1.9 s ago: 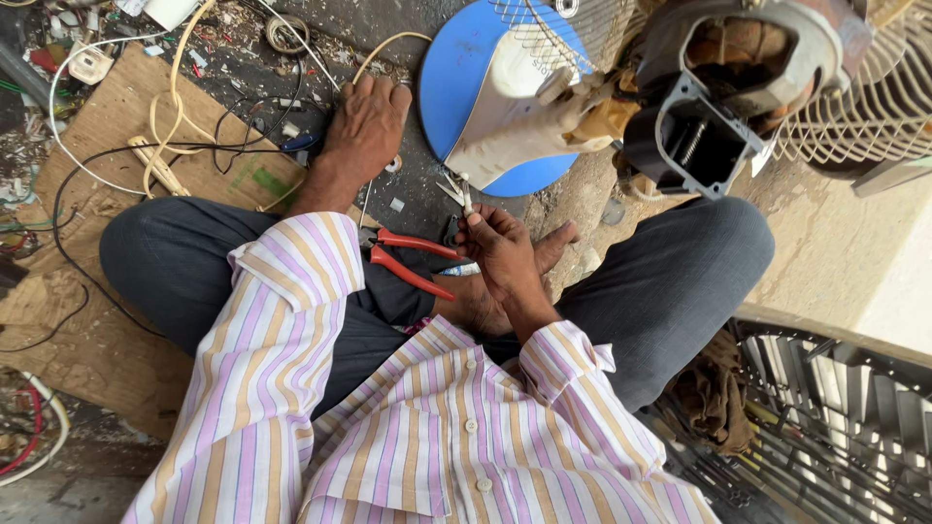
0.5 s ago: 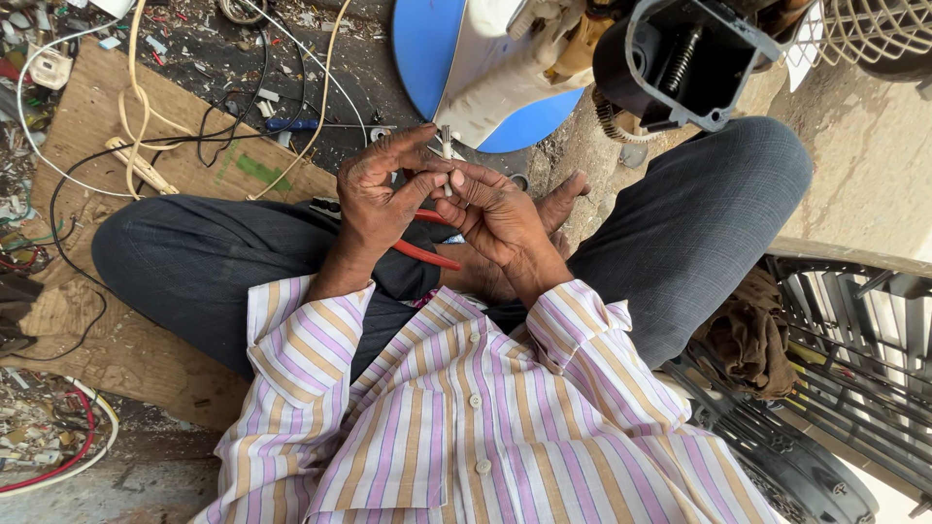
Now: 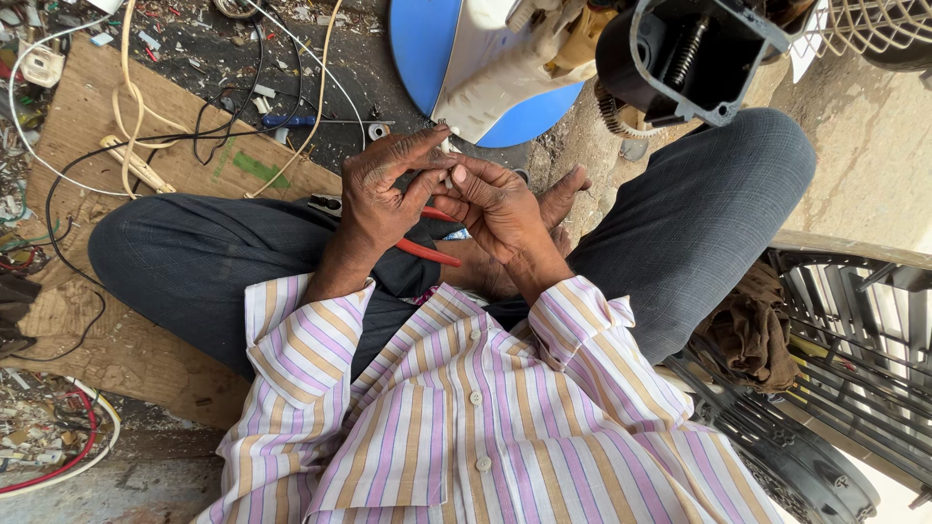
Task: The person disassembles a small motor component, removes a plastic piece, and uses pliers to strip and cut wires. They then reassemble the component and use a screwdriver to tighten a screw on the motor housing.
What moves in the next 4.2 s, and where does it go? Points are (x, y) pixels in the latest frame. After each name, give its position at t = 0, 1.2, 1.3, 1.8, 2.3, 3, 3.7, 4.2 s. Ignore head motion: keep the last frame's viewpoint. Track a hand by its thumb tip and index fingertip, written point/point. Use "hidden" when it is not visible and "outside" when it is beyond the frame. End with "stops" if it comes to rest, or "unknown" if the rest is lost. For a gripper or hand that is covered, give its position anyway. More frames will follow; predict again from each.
white plastic gear shaft: (446, 157) hidden hidden hidden (433, 182) (506, 192) (482, 173) (477, 187)
small round gear: (379, 131) (379, 131) (379, 131) (379, 131) (379, 131) (412, 145) (445, 159) (450, 179)
left hand: (444, 169)/(445, 130) (437, 182)/(443, 169) (430, 187)/(436, 178) (426, 184)/(435, 173) (437, 188)/(444, 170) (388, 145)/(378, 131) (445, 168)/(444, 150) (443, 194)/(448, 163)
right hand: (464, 171)/(445, 161) (445, 186)/(438, 179) (442, 187)/(436, 180) (444, 182)/(429, 176) (443, 183)/(432, 173) (515, 202)/(517, 182) (495, 182)/(506, 162) (487, 198)/(489, 180)

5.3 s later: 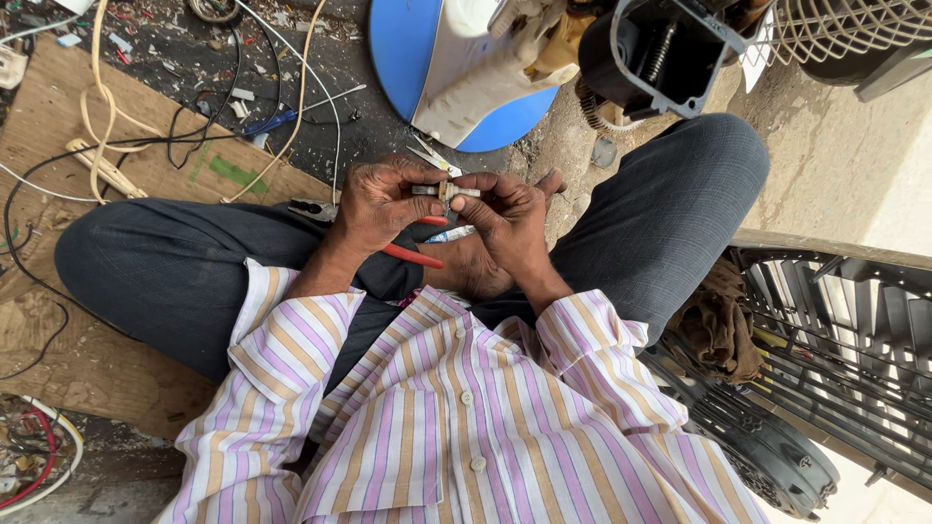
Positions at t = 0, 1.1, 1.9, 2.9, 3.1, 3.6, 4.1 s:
white plastic gear shaft: (449, 191) (446, 186) (445, 189) (451, 195) (470, 187) (511, 187) (505, 196)
small round gear: (443, 191) (439, 182) (440, 187) (448, 195) (469, 185) (510, 186) (503, 195)
left hand: (439, 207)/(442, 178) (427, 195)/(432, 168) (437, 201)/(439, 176) (445, 206)/(448, 177) (415, 173)/(399, 125) (406, 184)/(400, 162) (428, 193)/(413, 159)
right hand: (457, 200)/(460, 183) (449, 202)/(451, 173) (455, 188)/(462, 190) (477, 184)/(444, 177) (495, 178)/(466, 169) (537, 183)/(515, 172) (533, 188)/(501, 179)

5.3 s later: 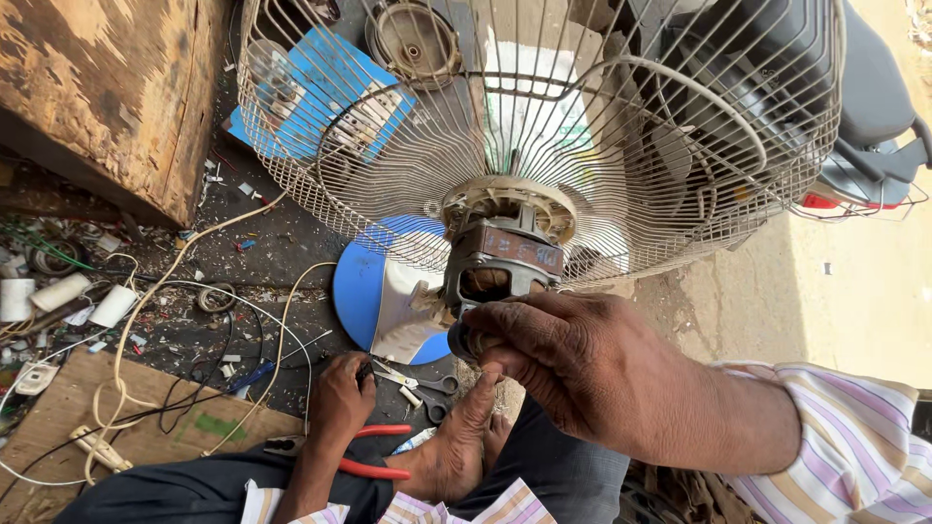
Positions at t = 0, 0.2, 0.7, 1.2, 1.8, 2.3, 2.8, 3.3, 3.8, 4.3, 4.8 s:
small round gear: hidden hidden hidden hidden (477, 340) (479, 336) (481, 332) (483, 328) (490, 339) (497, 350) (497, 350)
black gearbox cover: (364, 373) (364, 374) (366, 374) (367, 372) (367, 370) (367, 369) (370, 367) (371, 367) (370, 371) (370, 370) (375, 395)
right hand: (494, 366)/(473, 320) (486, 363)/(468, 320) (487, 353)/(472, 320) (492, 362)/(478, 323) (493, 357)/(478, 329) (504, 356)/(488, 324) (500, 381)/(473, 347) (498, 357)/(516, 332) (487, 352)/(521, 340) (526, 363)/(506, 332) (523, 364)/(505, 323)

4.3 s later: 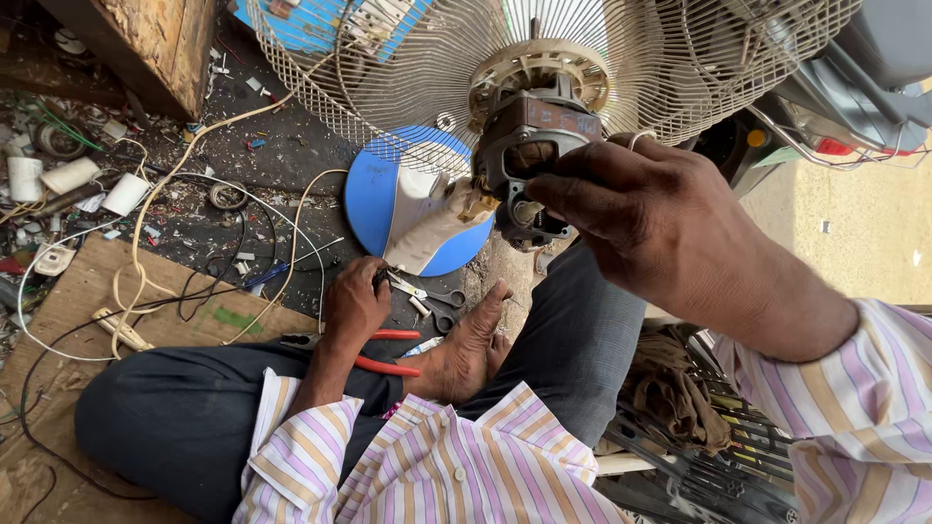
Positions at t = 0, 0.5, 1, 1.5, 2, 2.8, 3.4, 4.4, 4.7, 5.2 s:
black gearbox cover: (380, 278) (384, 285) (549, 214) (600, 225) (572, 220) (564, 214) (546, 208) (530, 211) (538, 213) (531, 205)
left hand: (385, 285)/(382, 265) (381, 279)/(373, 257) (539, 225)/(517, 179) (589, 250)/(606, 178) (558, 252)/(567, 206) (522, 240)/(542, 210) (335, 286)/(326, 273) (338, 273)/(334, 276) (370, 292)/(366, 292) (363, 295)/(360, 283)
right hand: (552, 230)/(535, 196) (549, 234)/(534, 185) (565, 253)/(593, 211) (601, 270)/(634, 188) (601, 231)/(593, 192) (548, 251)/(584, 221) (517, 246)/(558, 224) (506, 253)/(544, 224) (517, 252)/(553, 228) (517, 250)/(550, 224)

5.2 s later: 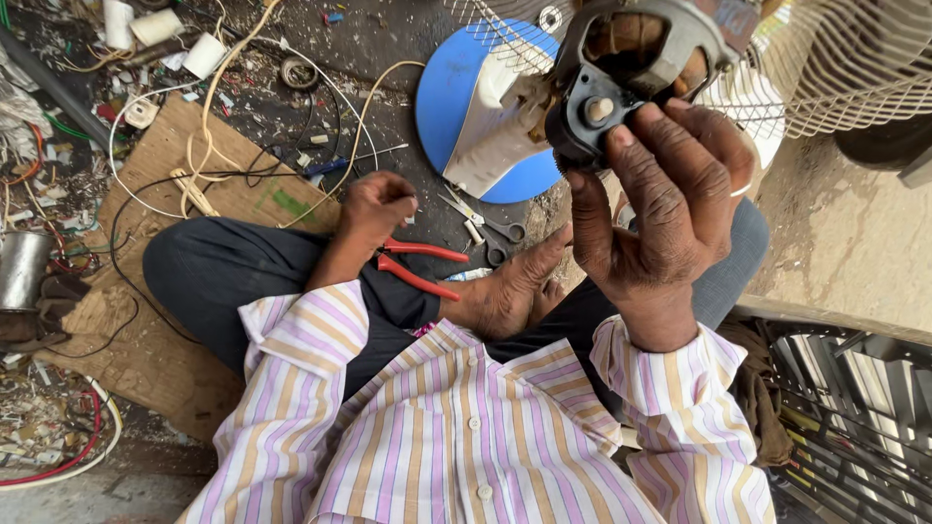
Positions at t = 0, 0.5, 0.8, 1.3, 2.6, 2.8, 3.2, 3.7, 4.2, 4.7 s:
black gearbox cover: (599, 112) (588, 111) (601, 101) (614, 99) (594, 115) stops
left hand: (413, 203)/(412, 190) (408, 207)/(413, 199) (408, 202)/(409, 198) (413, 197)/(414, 193) (578, 55)/(592, 40) (600, 48)/(611, 30) (605, 70)/(616, 61) (595, 77)/(605, 65) (608, 73)/(633, 54) (600, 68)/(650, 25)
right hand: (569, 169)/(615, 139) (560, 168)/(601, 136) (572, 187)/(622, 122) (573, 160)/(628, 128) (559, 164)/(629, 135) (558, 163)/(630, 134) (555, 168)/(629, 136) (551, 167)/(625, 135) stops

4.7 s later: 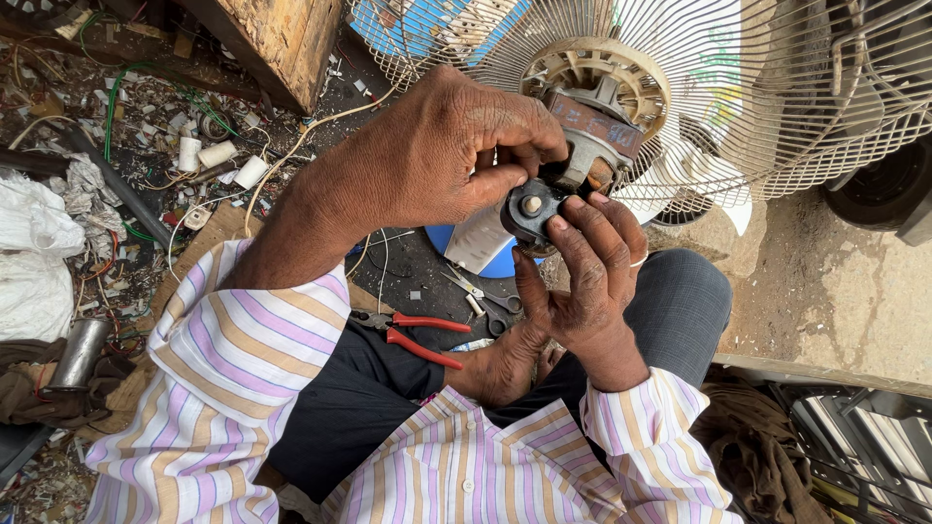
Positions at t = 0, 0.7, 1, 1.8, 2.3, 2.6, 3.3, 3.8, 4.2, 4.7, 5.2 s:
black gearbox cover: (534, 208) (537, 208) (536, 208) (537, 205) (535, 203) (541, 204) (540, 216) (579, 201) hidden hidden hidden
left hand: (525, 175)/(553, 145) (528, 185)/(559, 143) (521, 176)/(557, 127) (528, 172)/(558, 134) (529, 169)/(558, 124) (457, 169)/(459, 126) (422, 258)/(423, 252) (597, 239)/(610, 218) (603, 244)/(600, 230) (596, 248)/(593, 234) (612, 247)/(599, 232)
right hand: (512, 252)/(555, 223) (510, 250)/(555, 220) (511, 250)/(555, 220) (513, 245)/(555, 218) (512, 244)/(553, 217) (517, 244)/(555, 216) (527, 267)/(577, 216) (542, 264)/(590, 213) (552, 274)/(598, 219) (555, 283)/(598, 219) (558, 279)/(613, 219)

